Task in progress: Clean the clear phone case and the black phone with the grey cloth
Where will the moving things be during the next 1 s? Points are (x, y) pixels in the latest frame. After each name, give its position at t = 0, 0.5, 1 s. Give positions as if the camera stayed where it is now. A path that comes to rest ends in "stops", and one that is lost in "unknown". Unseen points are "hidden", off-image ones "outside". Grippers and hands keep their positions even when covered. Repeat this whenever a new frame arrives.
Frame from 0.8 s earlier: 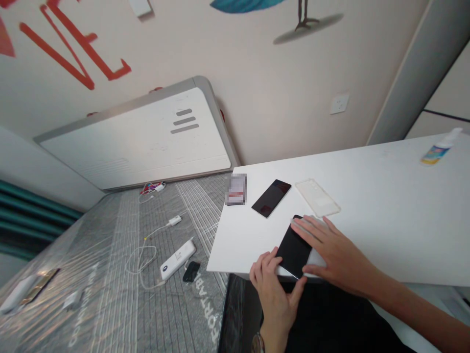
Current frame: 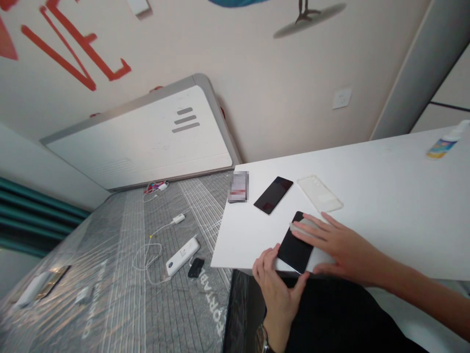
grey cloth: (316, 243) (312, 244) (312, 223)

